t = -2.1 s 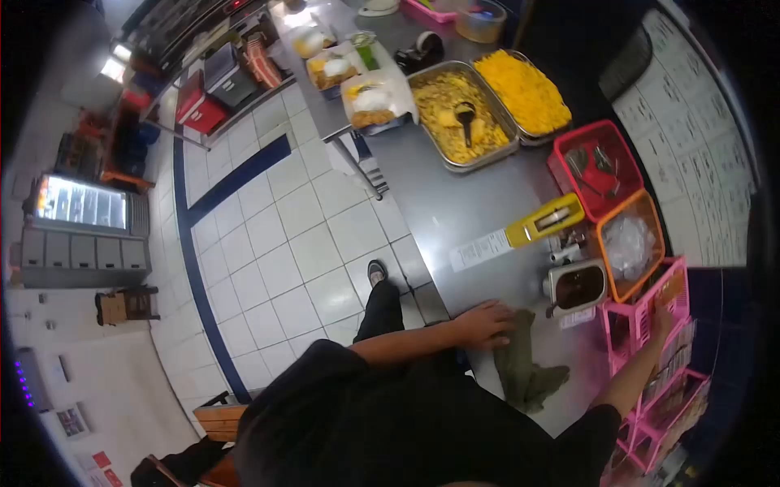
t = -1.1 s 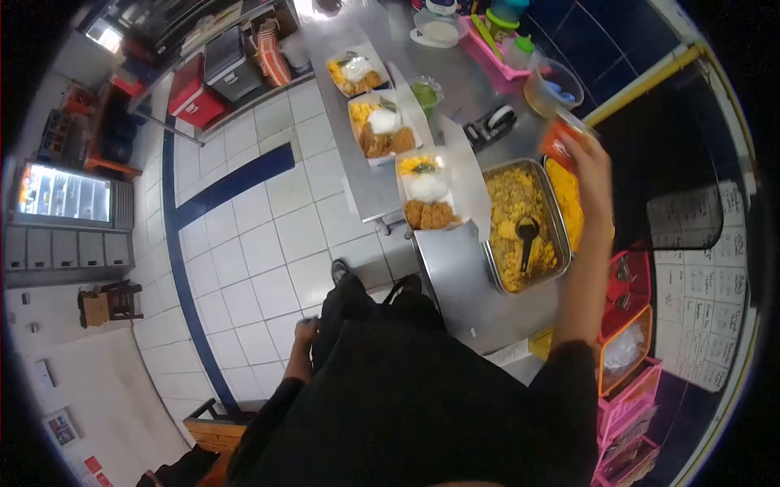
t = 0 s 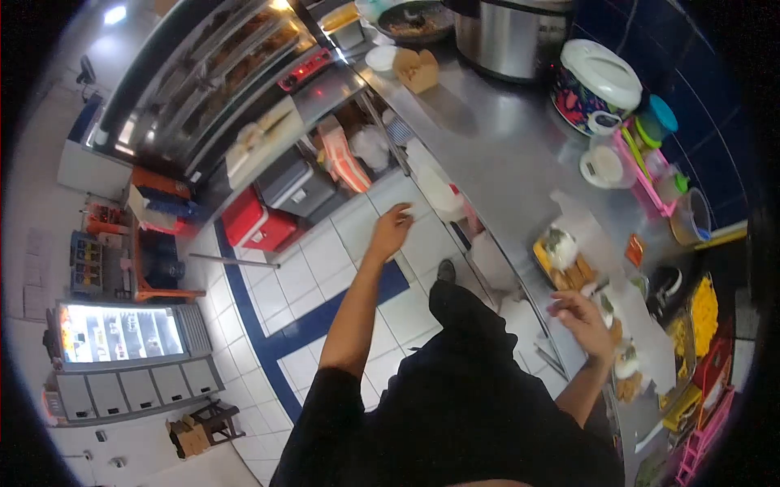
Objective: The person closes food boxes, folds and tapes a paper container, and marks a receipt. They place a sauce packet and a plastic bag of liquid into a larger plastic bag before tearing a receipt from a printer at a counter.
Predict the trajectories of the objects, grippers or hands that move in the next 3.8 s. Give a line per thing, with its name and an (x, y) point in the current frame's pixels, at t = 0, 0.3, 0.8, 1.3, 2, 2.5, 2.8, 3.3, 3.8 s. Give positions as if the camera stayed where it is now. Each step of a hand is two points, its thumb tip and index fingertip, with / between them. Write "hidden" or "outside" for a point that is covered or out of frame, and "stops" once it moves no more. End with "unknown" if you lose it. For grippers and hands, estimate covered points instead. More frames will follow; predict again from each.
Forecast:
small brown paper food container: (417, 71) (417, 71) (422, 71) (486, 141) (517, 179) (529, 169) stops
orange Mang Katsu food box: (564, 259) (564, 259) (564, 259) (564, 259) (564, 259) (564, 259) (564, 259) (572, 261) (552, 244)
left hand: (410, 219)/(410, 205) (420, 117)/(423, 112) (403, 45)/(416, 60) (474, 107)/(479, 122) (491, 140)/(500, 156) (497, 171)/(501, 192) (503, 159)/(504, 179) (543, 228)/(536, 234) (522, 204)/(514, 210)
right hand: (557, 315)/(554, 296) (473, 194)/(474, 187) (446, 130)/(447, 138) (496, 145)/(494, 156) (506, 279)/(493, 278) (514, 292)/(514, 287) (536, 346)/(535, 341) (596, 357)/(594, 353) (613, 347)/(595, 345)

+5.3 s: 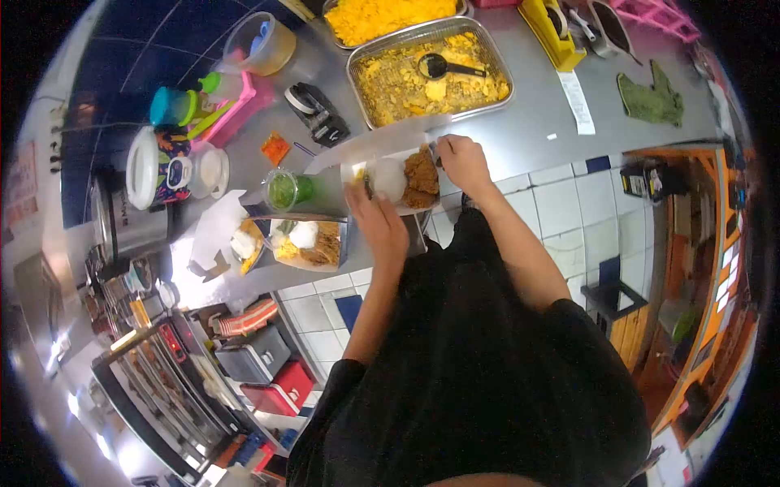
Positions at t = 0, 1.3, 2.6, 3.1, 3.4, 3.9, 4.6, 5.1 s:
orange Mang Katsu food box: (391, 179) (443, 161) (439, 164) (442, 165) (442, 163) (440, 161) (441, 161) (429, 168)
left hand: (385, 195)/(363, 179) (410, 179)/(397, 166) (408, 172)/(395, 145) (418, 197)/(428, 147) (425, 195)/(442, 152) (306, 117)/(312, 122) (343, 149)/(342, 155) (442, 190)/(444, 205)
right hand: (440, 141)/(442, 145) (480, 171)/(477, 134) (468, 161)/(456, 128) (480, 185)/(446, 147) (469, 188)/(445, 149) (467, 189)/(448, 156) (466, 184)/(448, 154) (453, 192)/(437, 160)

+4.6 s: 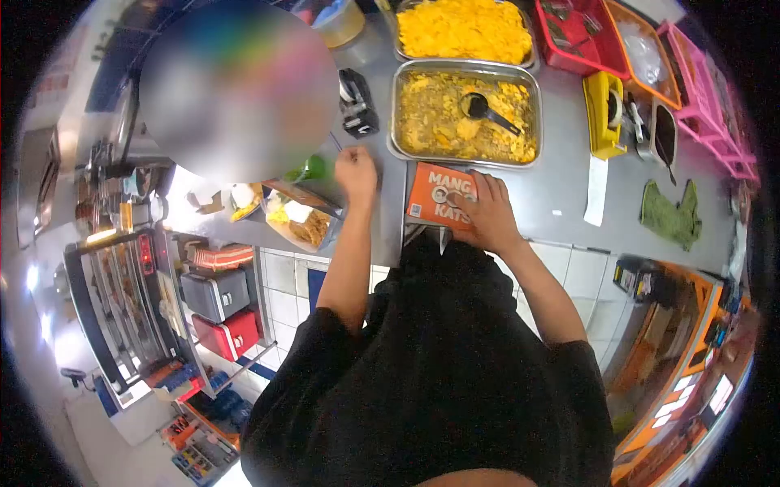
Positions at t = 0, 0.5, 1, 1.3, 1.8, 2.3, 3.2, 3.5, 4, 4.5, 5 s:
orange Mang Katsu food box: (445, 196) (432, 197) (441, 195) (508, 211) (547, 199) stops
orange Mang Katsu food box: (300, 219) (300, 219) (300, 219) (283, 219) (320, 221) (351, 221) (348, 223) (347, 221) (343, 227) (343, 222) (358, 218)
left hand: (363, 149)/(360, 153) (434, 222)/(431, 235) (389, 231)/(382, 228) (330, 227)/(324, 228) (332, 221)/(325, 215) (308, 215)/(303, 205) (318, 236)/(316, 220) (325, 225)/(328, 213) (339, 247)/(333, 204) (356, 177)/(352, 156) (342, 114)/(348, 116)
right hand: (457, 226)/(452, 194) (443, 229)/(440, 196) (440, 225)/(437, 191) (511, 244)/(511, 205) (421, 212)/(437, 190) (398, 206)/(413, 195) (387, 232)/(379, 205) (375, 204)/(381, 198) (380, 245)/(345, 209) (367, 246)/(349, 213) (370, 246)/(350, 212)

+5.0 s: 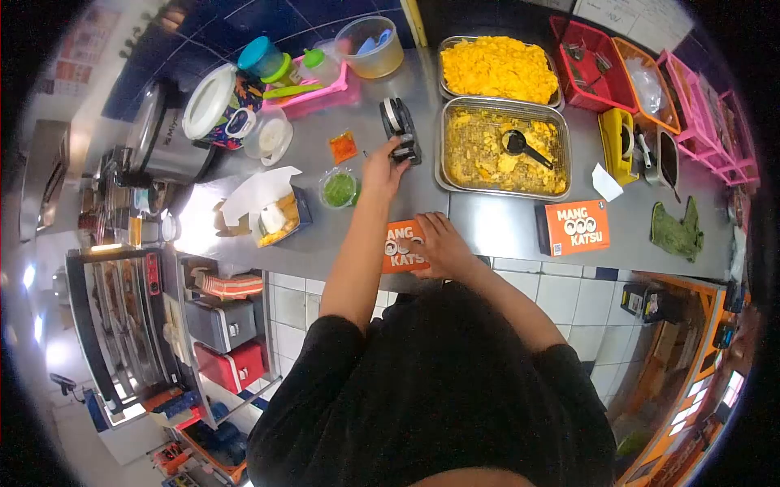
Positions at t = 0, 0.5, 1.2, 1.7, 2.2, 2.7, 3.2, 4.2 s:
orange Mang Katsu food box: (408, 246) (413, 237) (399, 234) (519, 248) (587, 226) stops
orange Mang Katsu food box: (280, 217) (280, 217) (280, 217) (280, 217) (316, 239) (322, 255) (305, 262) (329, 255)
plastic cup of green liquid: (339, 189) (339, 189) (339, 189) (339, 189) (339, 189) (380, 221) (342, 172) (341, 165)
left hand: (394, 143)/(398, 146) (393, 204)/(396, 210) (396, 262)/(390, 262) (307, 207)/(294, 210) (355, 241)/(352, 243) (357, 236)/(354, 236) (278, 274)/(266, 270) (307, 267)/(301, 257)
right hand: (417, 274)/(400, 239) (416, 263)/(402, 229) (407, 261)/(397, 224) (538, 274)/(527, 212) (512, 266)/(512, 215) (399, 243)/(384, 195) (345, 187)/(329, 148) (363, 241)/(349, 223)

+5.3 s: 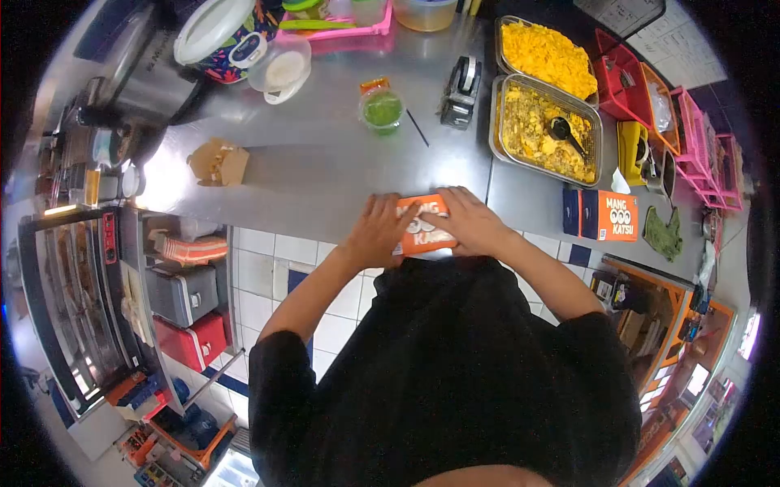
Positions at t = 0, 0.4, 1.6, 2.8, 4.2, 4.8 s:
orange Mang Katsu food box: (423, 224) (453, 212) (450, 204) (625, 219) (632, 215) (632, 215)
thin dark pen: (417, 127) (417, 127) (417, 127) (417, 127) hidden (650, 262)
left hand: (399, 254)/(415, 201) (473, 145)/(462, 133) (452, 231)/(449, 242) (617, 215)/(605, 195) (424, 145)/(415, 136) (658, 245)/(648, 241)
right hand: (454, 248)/(424, 214) (471, 246)/(462, 207) (466, 233)/(464, 197) (661, 205)/(658, 196) (627, 214)/(630, 205) (629, 229)/(632, 205)

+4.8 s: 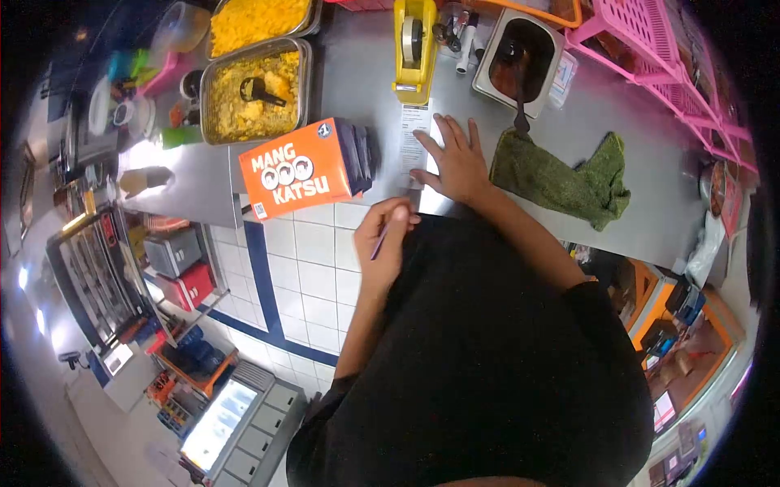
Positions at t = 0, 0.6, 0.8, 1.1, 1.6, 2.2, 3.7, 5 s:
thin dark pen: (381, 237) (406, 191) (404, 179) (403, 178) (397, 165) (399, 203) (388, 204) (398, 202)
left hand: (382, 208)/(398, 197) (413, 175)/(409, 172) (412, 164)/(407, 161) (413, 161)/(411, 160) (406, 152)/(406, 151) (407, 183)/(405, 183) (397, 185)/(397, 185) (407, 189)/(407, 187)
right hand: (418, 172)/(420, 132) (425, 175)/(422, 125) (428, 177)/(423, 123) (428, 177)/(422, 123) (428, 178)/(423, 124) (427, 178)/(430, 118) unknown

